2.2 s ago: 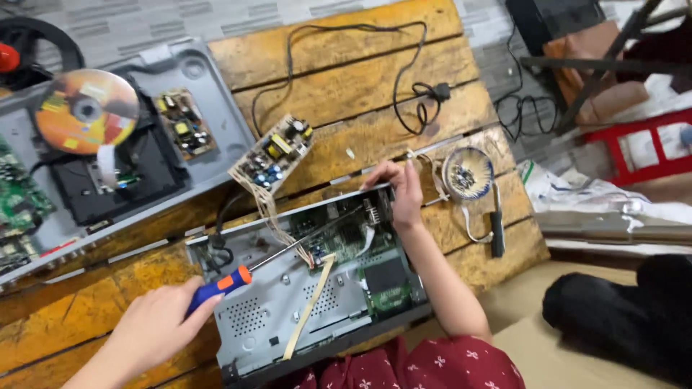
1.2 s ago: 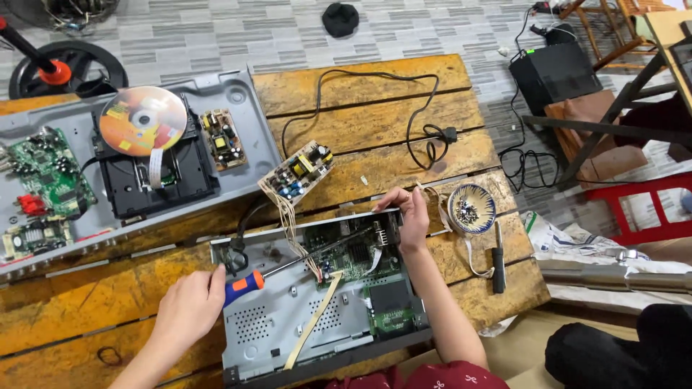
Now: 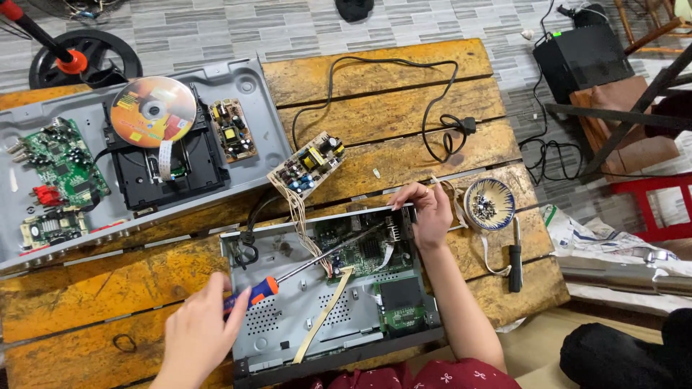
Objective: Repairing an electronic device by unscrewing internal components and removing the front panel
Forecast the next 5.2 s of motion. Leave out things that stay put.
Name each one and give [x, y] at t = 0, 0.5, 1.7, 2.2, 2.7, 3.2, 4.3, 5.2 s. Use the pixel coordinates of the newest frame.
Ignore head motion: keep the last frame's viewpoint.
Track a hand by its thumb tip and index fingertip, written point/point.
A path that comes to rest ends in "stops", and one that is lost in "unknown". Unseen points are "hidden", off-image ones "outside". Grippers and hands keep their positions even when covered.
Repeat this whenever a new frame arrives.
blue and orange screwdriver: [271, 285] [275, 288] [254, 297] [250, 301] [231, 316] [266, 323] [285, 294] [284, 290]
open metal device chassis with black front panel: [333, 292] [333, 292] [334, 290] [335, 290] [344, 280] [342, 278] stops
left hand: [245, 290]/[223, 295] [250, 307]/[223, 334] [229, 318]/[218, 332] [222, 324]/[213, 334] [203, 341]/[195, 341] [245, 338]/[236, 336] [266, 314]/[246, 316] [265, 313]/[241, 311]
right hand: [439, 183]/[401, 203] [438, 183]/[402, 203] [445, 182]/[408, 203] [446, 180]/[409, 201] [447, 183]/[408, 199] [451, 184]/[413, 199] stops

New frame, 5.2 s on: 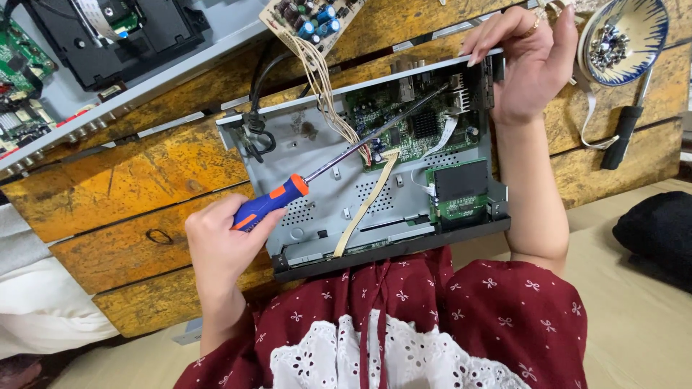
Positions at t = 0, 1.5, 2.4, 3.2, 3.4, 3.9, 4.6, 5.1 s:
blue and orange screwdriver: [298, 185] [293, 177] stops
left hand: [279, 212]/[251, 212] [269, 198]/[252, 212] stops

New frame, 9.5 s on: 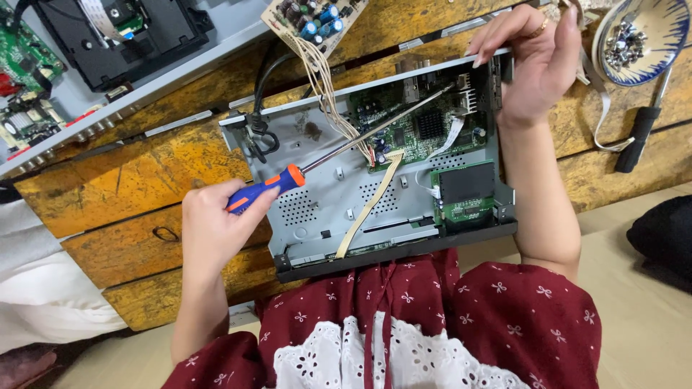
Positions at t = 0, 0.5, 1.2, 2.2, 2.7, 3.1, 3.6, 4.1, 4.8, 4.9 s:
blue and orange screwdriver: [296, 175] [288, 161] [292, 164] [279, 164] [270, 160] [280, 175] [272, 170] [279, 176] stops
open metal device chassis with black front panel: [372, 168] [370, 170] [379, 160] [355, 154] [346, 160] [356, 179] [353, 175] [356, 187] stops
left hand: [272, 191]/[251, 209] [234, 157]/[237, 178] [246, 183]/[252, 194] [263, 187]/[228, 170] [229, 164]/[199, 154] [232, 181]/[223, 186] [227, 184]/[208, 181] [252, 197]/[227, 205] stops
right hand: [575, 16]/[494, 49] [578, 28]/[496, 51] [564, 16]/[482, 46] [532, 24]/[458, 51] [537, 30]/[458, 52] [523, 50]/[457, 72] [540, 35]/[471, 54] [567, 17]/[487, 48] stops

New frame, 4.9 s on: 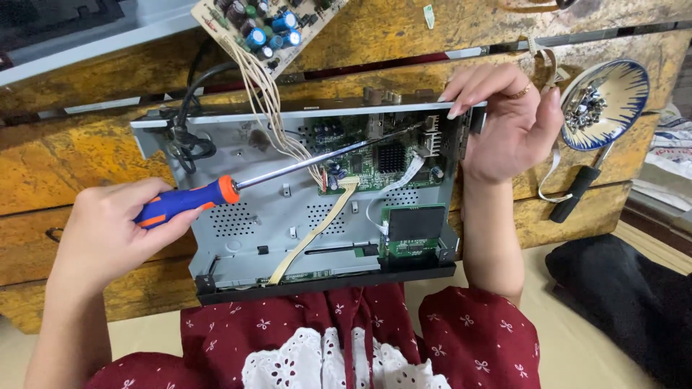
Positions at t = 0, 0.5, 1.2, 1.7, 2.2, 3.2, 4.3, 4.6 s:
blue and orange screwdriver: [228, 189] [230, 190] [224, 176] [226, 174] [251, 256] outside [402, 370] [439, 363]
short white ribbon cable: [393, 186] [393, 186] [393, 186] [393, 186] [393, 186] [393, 186] [382, 200] [375, 216]
left hand: [194, 212]/[164, 213] [193, 213]/[164, 214] [164, 173]/[160, 181] [160, 166]/[152, 189] [181, 272]/[118, 290] [281, 331]/[272, 303] [311, 307]/[298, 276] [311, 307]/[297, 279]
right hand: [555, 92]/[473, 102] [554, 92]/[473, 100] [547, 105]/[469, 104] [547, 100]/[467, 101] [315, 333]/[293, 316] outside outside outside

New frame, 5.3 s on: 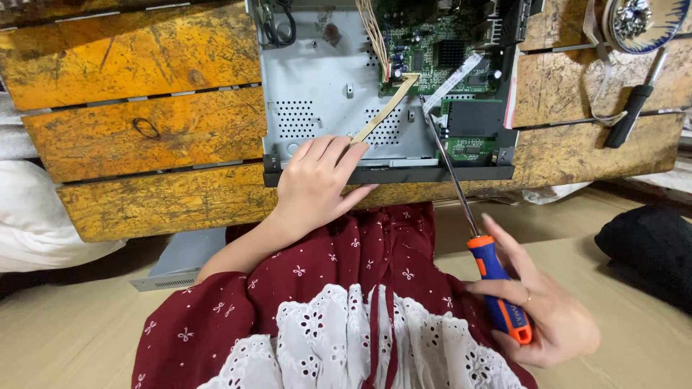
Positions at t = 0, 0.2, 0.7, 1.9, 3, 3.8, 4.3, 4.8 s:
blue and orange screwdriver: [480, 243] [482, 244] [499, 218] [544, 246] [652, 277] [549, 160] [531, 108] [505, 106]
short white ribbon cable: [443, 90] [447, 89] [400, 103] [410, 83] [443, 127] [470, 122] [494, 118] [484, 142]
left hand: [372, 181]/[362, 143] [371, 181]/[364, 142] [370, 181]/[362, 146] [378, 148]/[369, 107] [431, 120]/[420, 117] [405, 97]/[405, 97] [515, 127]/[533, 105] [375, 194]/[378, 123]
right hand: [500, 337]/[468, 289] [499, 332]/[479, 295] [519, 273]/[514, 264] [561, 325]/[542, 297] [606, 345]/[607, 322] [523, 209]/[526, 195] [479, 144]/[480, 144] [480, 132]/[465, 146]

